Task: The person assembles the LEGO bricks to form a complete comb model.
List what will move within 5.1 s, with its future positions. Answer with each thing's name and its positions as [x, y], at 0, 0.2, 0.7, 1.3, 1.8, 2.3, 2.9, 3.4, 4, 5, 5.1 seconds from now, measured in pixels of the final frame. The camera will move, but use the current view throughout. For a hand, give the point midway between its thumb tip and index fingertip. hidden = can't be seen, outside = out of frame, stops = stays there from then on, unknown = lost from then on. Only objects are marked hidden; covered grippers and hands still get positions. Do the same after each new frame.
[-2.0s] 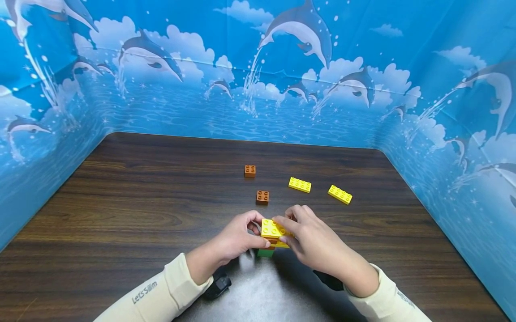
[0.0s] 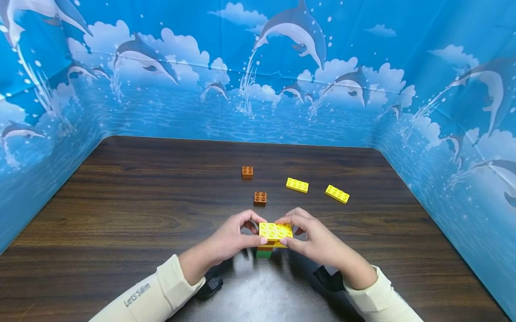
left hand: [260, 233] [260, 233] [259, 231] [247, 188] [252, 189] [255, 196] [255, 199] [253, 197] [249, 192] [250, 206] [252, 208]

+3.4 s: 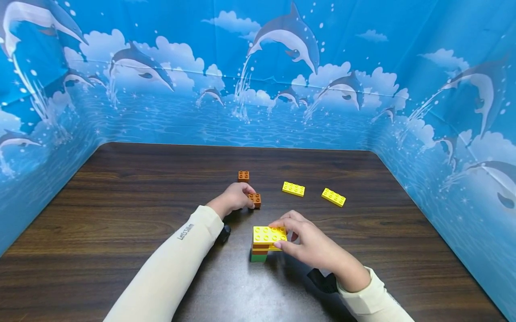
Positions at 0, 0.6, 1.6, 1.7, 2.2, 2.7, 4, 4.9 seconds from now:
brown 2x2 LEGO brick: [254, 200] [249, 196] [251, 209] [252, 211] [258, 225] [261, 230] stops
left hand: [249, 201] [245, 197] [245, 210] [246, 212] [253, 227] [255, 233] stops

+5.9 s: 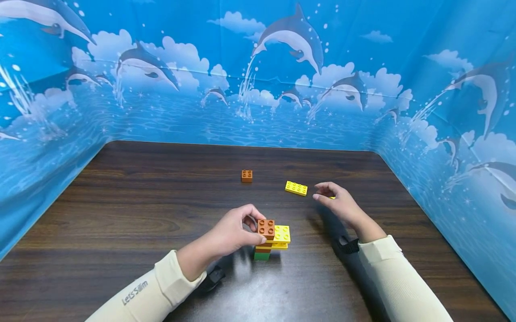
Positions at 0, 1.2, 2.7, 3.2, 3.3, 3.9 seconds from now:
yellow 2x4 LEGO plate: [333, 198] [335, 197] [330, 187] [319, 188] [315, 191] [296, 210]
right hand: [309, 191] [333, 192] [324, 189] [313, 189] [308, 192] [289, 212]

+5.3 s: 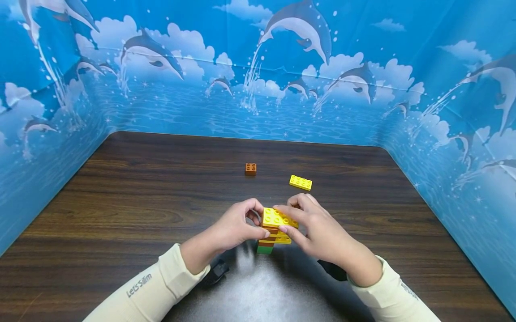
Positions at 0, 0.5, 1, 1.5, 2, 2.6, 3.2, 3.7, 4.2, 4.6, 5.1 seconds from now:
left hand: [262, 226] [261, 227] [263, 210] [262, 211] [262, 221] [260, 220] [260, 217] [239, 178] [235, 166] [241, 165] [243, 166]

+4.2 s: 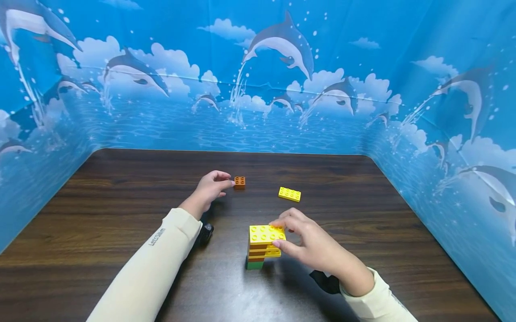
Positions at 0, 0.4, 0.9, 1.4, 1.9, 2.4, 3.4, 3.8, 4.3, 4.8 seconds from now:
brown 2x2 LEGO brick: [239, 182] [239, 182] [239, 182] [241, 181] [240, 181] [235, 173] [236, 173] [241, 185] [251, 209] [256, 225]
left hand: [225, 180] [231, 178] [233, 178] [234, 181] [232, 181] [228, 174] [229, 174] [234, 187] [244, 211] [250, 228]

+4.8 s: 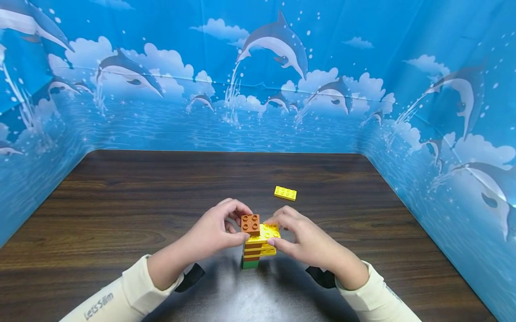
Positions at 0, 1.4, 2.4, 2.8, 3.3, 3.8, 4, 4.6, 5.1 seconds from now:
right hand: [261, 236] [255, 232] [251, 228] [257, 214] [266, 188] [274, 183] [277, 184] [277, 191] [278, 193]

